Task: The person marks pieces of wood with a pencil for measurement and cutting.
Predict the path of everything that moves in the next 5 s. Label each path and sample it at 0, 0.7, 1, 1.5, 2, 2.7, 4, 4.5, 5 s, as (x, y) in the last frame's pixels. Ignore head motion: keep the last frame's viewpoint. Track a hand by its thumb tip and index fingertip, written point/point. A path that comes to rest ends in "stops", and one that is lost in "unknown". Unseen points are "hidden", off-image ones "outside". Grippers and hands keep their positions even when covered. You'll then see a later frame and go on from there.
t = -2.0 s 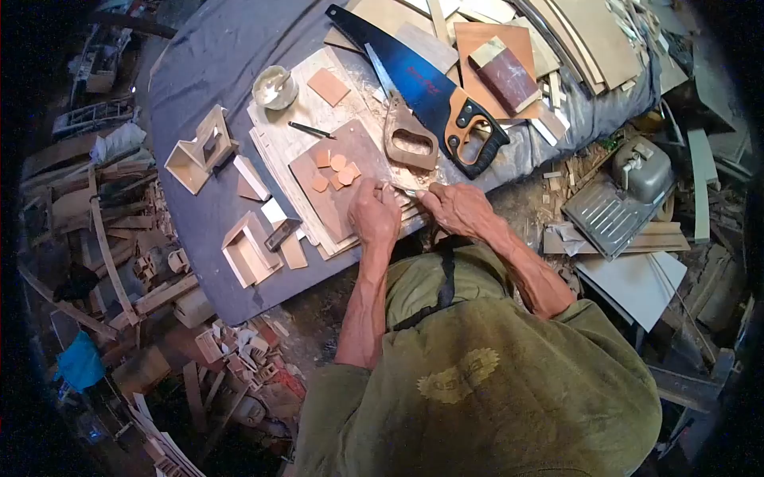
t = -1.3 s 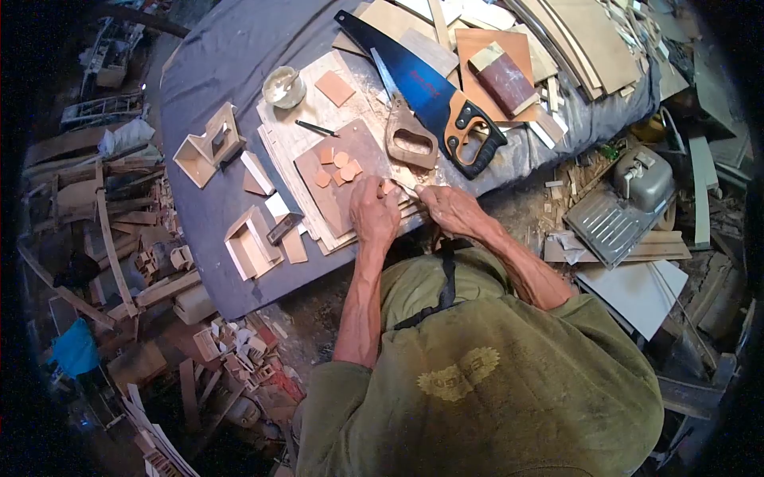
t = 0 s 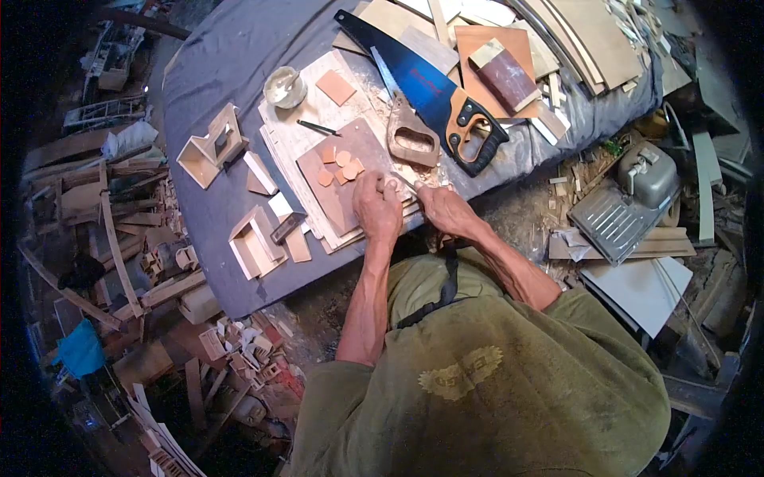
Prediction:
small carving knife: (409, 185) (417, 194) (414, 202) (412, 203) (408, 199) (416, 196) (416, 195) (417, 194) (414, 200)
right hand: (419, 191)/(425, 202) (429, 208)/(431, 207) (425, 211)/(430, 206) (419, 208)/(435, 212) (416, 203)/(427, 211) (425, 210)/(429, 205) stops

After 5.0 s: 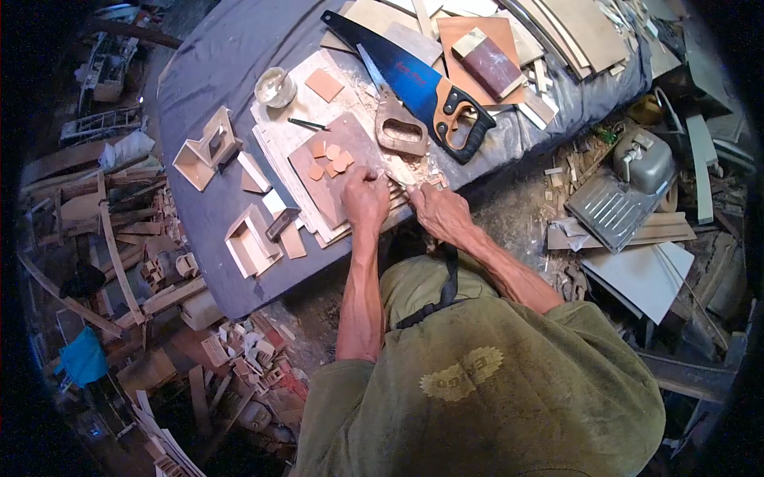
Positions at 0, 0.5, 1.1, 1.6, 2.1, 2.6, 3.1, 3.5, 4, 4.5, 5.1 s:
right hand: (416, 193)/(428, 198) (419, 199)/(418, 191) (417, 202)/(421, 198) (421, 197)/(422, 196) (418, 209)/(418, 200) (416, 209)/(421, 206) (412, 200)/(418, 199) (418, 201)/(421, 199) (416, 206)/(418, 198) (410, 204)/(421, 206) (413, 201)/(417, 198)

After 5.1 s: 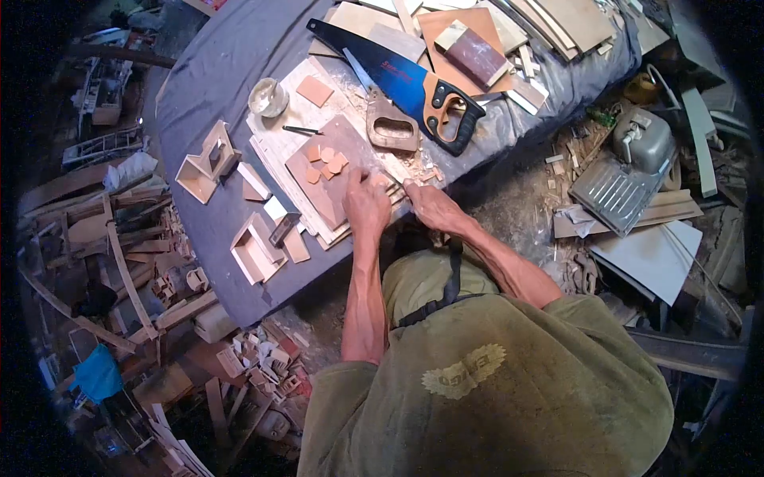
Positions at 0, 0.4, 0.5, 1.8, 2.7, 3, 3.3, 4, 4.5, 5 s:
small carving knife: (399, 182) (400, 182) (401, 183) (397, 188) (399, 181) (403, 175) (394, 169) (391, 166) (401, 176) (397, 183)
small round wooden disc: (377, 179) (380, 181) (379, 181) (379, 180) (377, 181) (377, 182) (331, 191) stops
small round wooden disc: (334, 166) (334, 166) (334, 166) (334, 166) (334, 166) (334, 166) (334, 166) (334, 166) (370, 180) (373, 180)
left hand: (378, 181)/(369, 175) (385, 184)/(373, 178) (385, 181)/(372, 176) (379, 179)/(371, 181) (385, 186)/(372, 179) (383, 186)/(369, 177) (337, 193)/(323, 189) (339, 173)/(325, 162) (370, 192)/(363, 168) (374, 187)/(363, 177)
right hand: (409, 196)/(413, 193) (413, 195)/(416, 191) (414, 196)/(416, 192) (404, 195)/(416, 202) (410, 193)/(415, 192) (416, 178)/(422, 201) (407, 172)/(415, 197) (403, 173)/(408, 201) (410, 191)/(414, 200) (410, 201)/(411, 196)

